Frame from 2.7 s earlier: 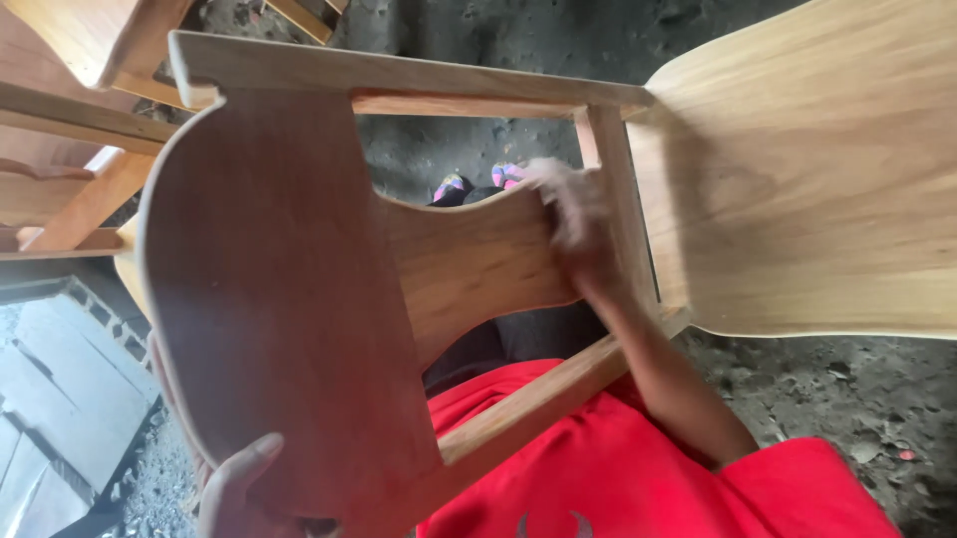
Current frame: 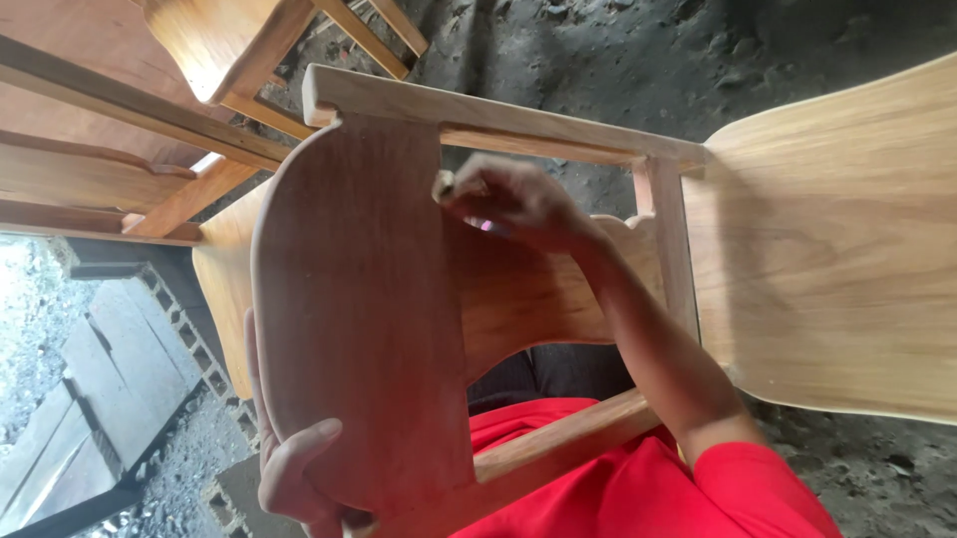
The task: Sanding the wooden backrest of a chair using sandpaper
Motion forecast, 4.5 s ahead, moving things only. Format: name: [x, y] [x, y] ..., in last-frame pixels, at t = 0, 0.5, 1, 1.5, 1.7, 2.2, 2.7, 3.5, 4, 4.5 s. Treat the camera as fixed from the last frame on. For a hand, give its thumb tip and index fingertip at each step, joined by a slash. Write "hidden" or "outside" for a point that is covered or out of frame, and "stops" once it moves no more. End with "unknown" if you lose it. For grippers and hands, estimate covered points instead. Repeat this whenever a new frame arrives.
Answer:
folded piece of sandpaper: [444, 187] [433, 165] [437, 132] [444, 130] [452, 196] [471, 169] [450, 144] [454, 116] [456, 116] [455, 136]
wooden chair with curved backrest: hidden hidden hidden [493, 320] [481, 317] [445, 349] [424, 346] [452, 338] [460, 332] [469, 317]
right hand: [448, 203]/[447, 201] [445, 195]/[449, 188] [440, 158]/[445, 166] [445, 154]/[458, 170] [465, 217]/[457, 211] [483, 191]/[480, 190] [459, 169]/[468, 167] [447, 129]/[466, 140] [446, 134]/[465, 151] [456, 167]/[461, 172]

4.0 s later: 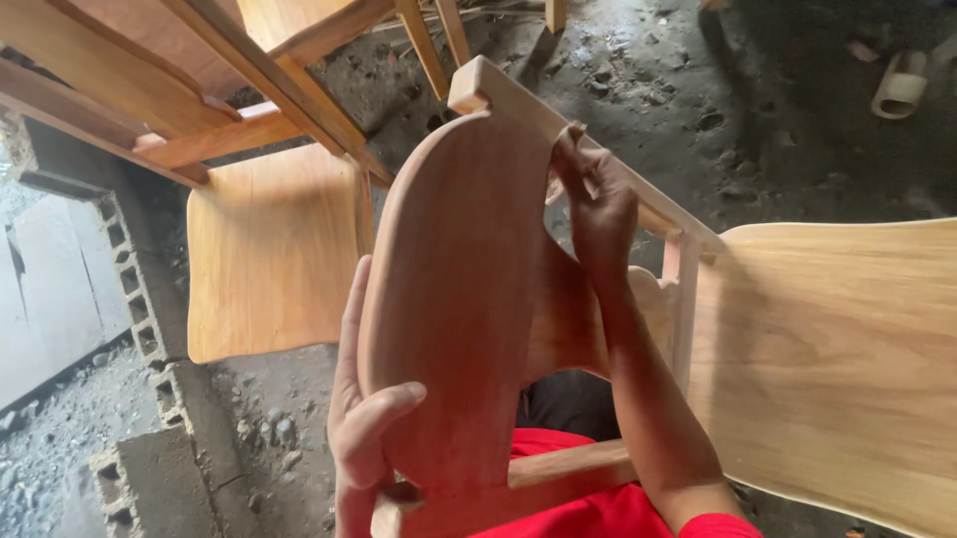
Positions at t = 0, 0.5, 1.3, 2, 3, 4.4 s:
folded piece of sandpaper: [571, 138] [567, 155] [577, 137] [599, 183] [599, 176] [564, 182]
wooden chair with curved backrest: [579, 321] [619, 305] [614, 314] [619, 301] [619, 297] [623, 293]
left hand: [417, 394]/[368, 255] [438, 401]/[438, 380] [436, 387]/[385, 261] [443, 379]/[374, 249] [440, 370]/[365, 252] [443, 369]/[361, 249]
right hand: [559, 150]/[564, 170] [559, 181]/[559, 187] [569, 151]/[562, 161] [597, 175]/[602, 182] [586, 187]/[589, 187] [594, 163]/[572, 181]

